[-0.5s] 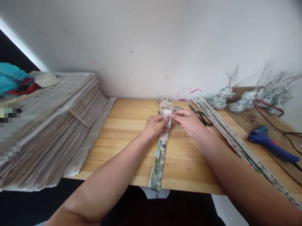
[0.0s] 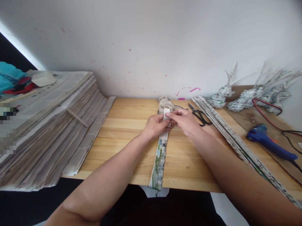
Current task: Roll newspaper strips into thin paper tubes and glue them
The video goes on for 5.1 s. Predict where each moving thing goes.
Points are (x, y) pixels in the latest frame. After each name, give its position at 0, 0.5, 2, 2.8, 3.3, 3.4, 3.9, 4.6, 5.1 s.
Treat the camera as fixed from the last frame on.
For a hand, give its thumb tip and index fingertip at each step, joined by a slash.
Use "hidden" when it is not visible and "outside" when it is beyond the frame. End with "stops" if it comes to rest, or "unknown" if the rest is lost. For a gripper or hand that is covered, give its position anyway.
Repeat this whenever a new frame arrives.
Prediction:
right hand: (165, 114)/(171, 116) (165, 115)/(167, 116) (165, 114)/(169, 116) (166, 115)/(167, 117) (166, 114)/(169, 117) (166, 114)/(169, 117) (172, 110)/(171, 107) (168, 113)/(167, 118) (167, 114)/(168, 120)

